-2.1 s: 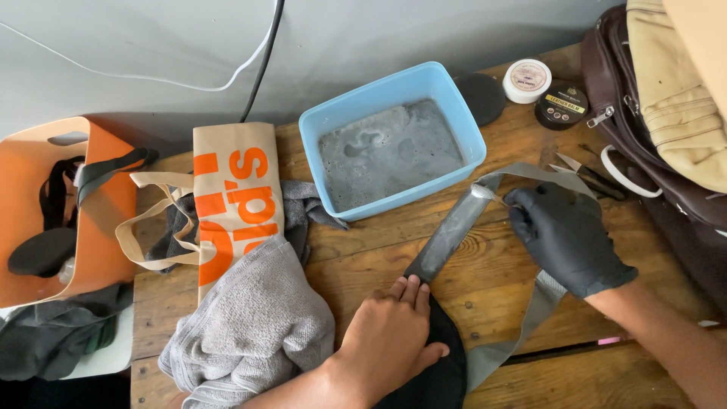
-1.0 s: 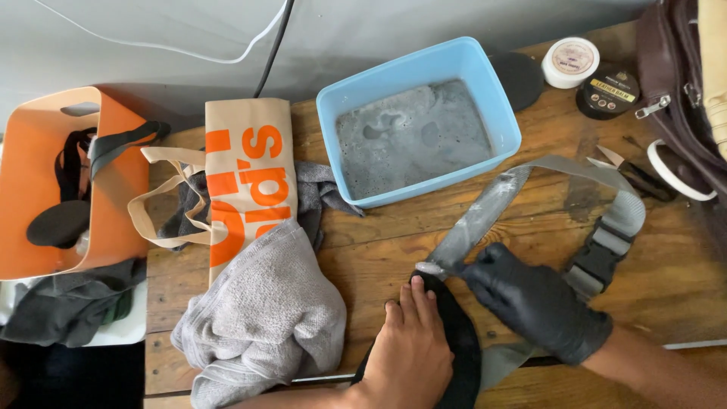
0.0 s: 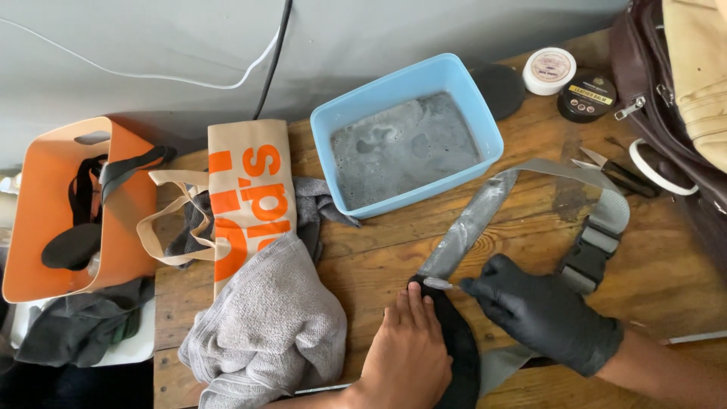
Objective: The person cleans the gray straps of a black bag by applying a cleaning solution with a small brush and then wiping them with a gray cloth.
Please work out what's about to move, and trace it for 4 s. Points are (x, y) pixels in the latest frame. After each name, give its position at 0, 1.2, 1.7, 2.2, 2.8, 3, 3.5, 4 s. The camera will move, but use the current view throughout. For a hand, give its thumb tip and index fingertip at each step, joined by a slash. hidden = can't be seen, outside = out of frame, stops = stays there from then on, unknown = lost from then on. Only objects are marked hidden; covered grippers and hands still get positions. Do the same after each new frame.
small clear toothbrush: (457, 287) (461, 289) (493, 227) (487, 218) (465, 253) (479, 232) (476, 243) (513, 213)
right hand: (480, 304)/(461, 280) (486, 303)/(467, 282) (515, 246)/(497, 220) (509, 237)/(494, 217) (485, 270)/(468, 250) (498, 248)/(485, 230) (497, 258)/(482, 238) (537, 235)/(523, 216)

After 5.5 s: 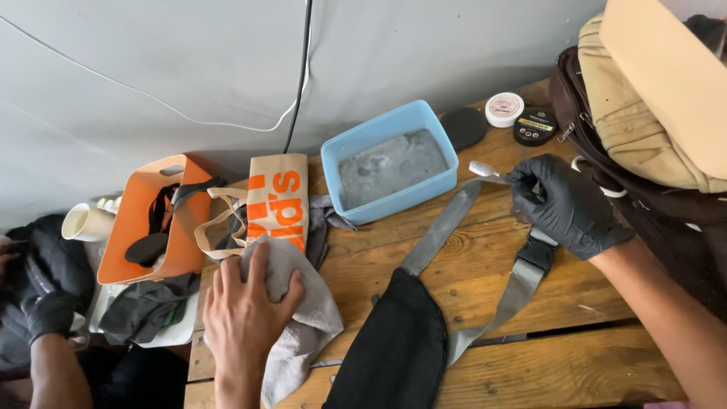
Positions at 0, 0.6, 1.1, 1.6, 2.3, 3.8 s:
small clear toothbrush: (502, 177) (499, 177) (408, 144) (471, 136) (453, 156) (453, 156)
light gray towel: (290, 307) (232, 322) (363, 313) (345, 291) (472, 266) (489, 249)
left hand: (294, 272)/(261, 245) (202, 326)/(147, 283) (314, 293)/(336, 245) (282, 268)/(317, 227) (441, 330)/(430, 286) (407, 294)/(387, 286)
right hand: (523, 189)/(517, 175) (519, 190)/(518, 180) (424, 146)/(422, 141) (480, 145)/(492, 121) (424, 264)/(399, 235) (480, 213)/(441, 209)

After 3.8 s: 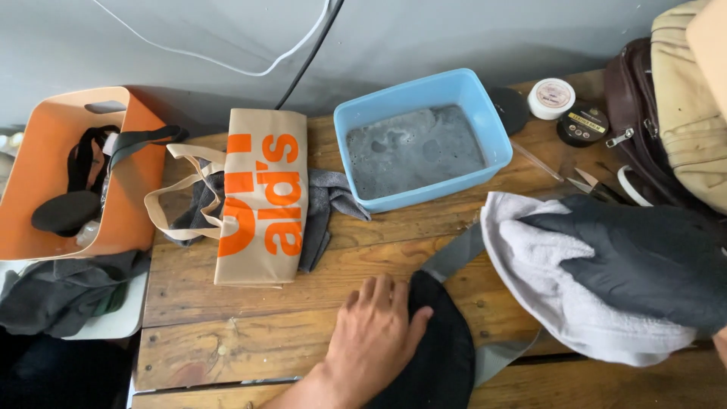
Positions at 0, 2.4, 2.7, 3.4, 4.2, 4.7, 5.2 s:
light gray towel: (562, 284) hidden (669, 302) (624, 267) (394, 307) (268, 329) (268, 329)
black bag with gray straps: (437, 352) (419, 363) (430, 366) (424, 357) (434, 344) (439, 376) (497, 384)
left hand: (431, 316)/(405, 303) (485, 233)/(474, 251) (466, 252)/(460, 268) (433, 262)/(425, 274) unknown

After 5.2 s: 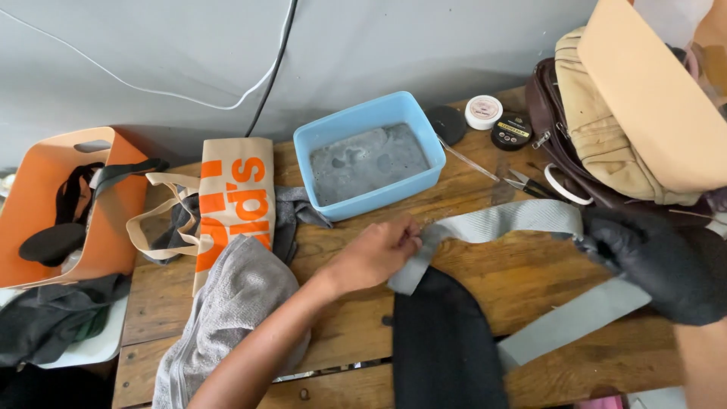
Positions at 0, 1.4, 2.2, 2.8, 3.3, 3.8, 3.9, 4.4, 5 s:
small clear toothbrush: (470, 162) (445, 115) (373, 154) (435, 168) (459, 178) (462, 269) (463, 286) (462, 254) (471, 222)
black bag with gray straps: (445, 347) (456, 307) (473, 310) (473, 310) (473, 310) (486, 298) (496, 298) (506, 278) (506, 287)
left hand: (415, 241)/(411, 244) (400, 321)/(401, 311) (411, 333)/(401, 312) (415, 339)/(402, 312) (413, 330)/(399, 301) (407, 320)/(394, 293) (409, 328)/(398, 297) (418, 339)/(394, 329) (419, 344)/(412, 305)
right hand: (599, 222)/(579, 235) (460, 136)/(461, 131) (382, 161)/(378, 155) (456, 191)/(453, 175) (474, 205)/(470, 187) unknown

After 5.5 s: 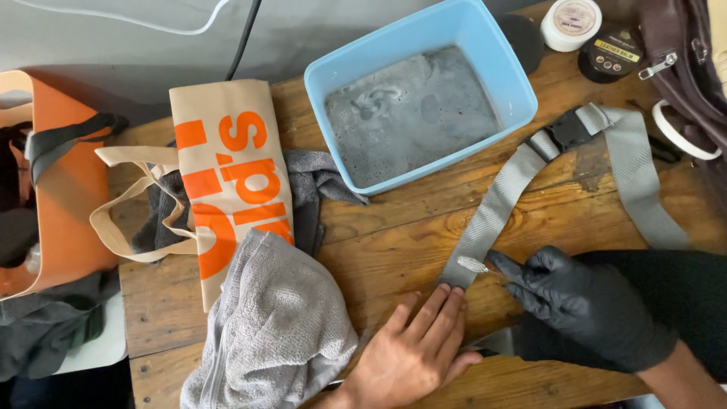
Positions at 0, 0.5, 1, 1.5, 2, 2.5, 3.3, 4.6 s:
small clear toothbrush: (494, 273) (488, 269) (488, 272) (508, 245) (520, 233) (502, 249) (483, 290) (519, 226)
right hand: (514, 297)/(493, 261) (519, 289)/(499, 250) (521, 290)/(505, 260) (525, 268)/(514, 247) (533, 271)/(521, 249) (524, 284)/(507, 256) (521, 305)/(505, 276) (527, 272)/(521, 249)

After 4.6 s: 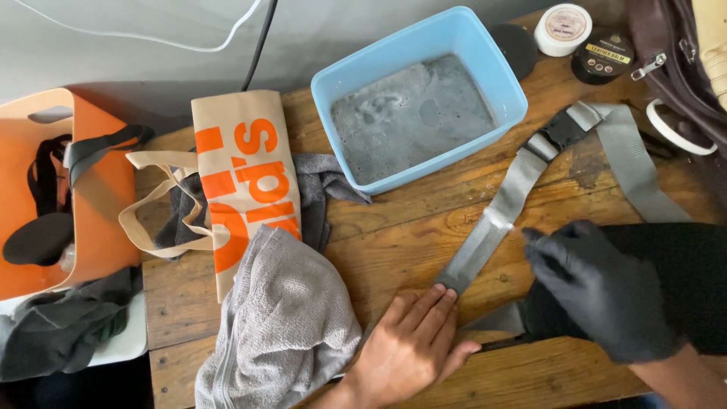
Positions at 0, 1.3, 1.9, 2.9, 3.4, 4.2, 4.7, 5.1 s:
small clear toothbrush: (519, 229) (509, 179) (402, 104) (540, 232) (510, 263) (521, 258) (518, 245) (494, 279)
left hand: (481, 348)/(455, 313) (481, 355)/(457, 318) (476, 357)/(452, 320) (477, 348)/(456, 312) (480, 350)/(459, 314) (476, 350)/(457, 318) (517, 353)/(513, 308) (512, 360)/(472, 303)
right hand: (528, 274)/(522, 251) (537, 202)/(524, 178) (417, 112)/(421, 114) (552, 283)/(542, 256) (537, 294)/(525, 270) (546, 284)/(534, 264) (542, 273)/(533, 242) (519, 298)/(504, 278)

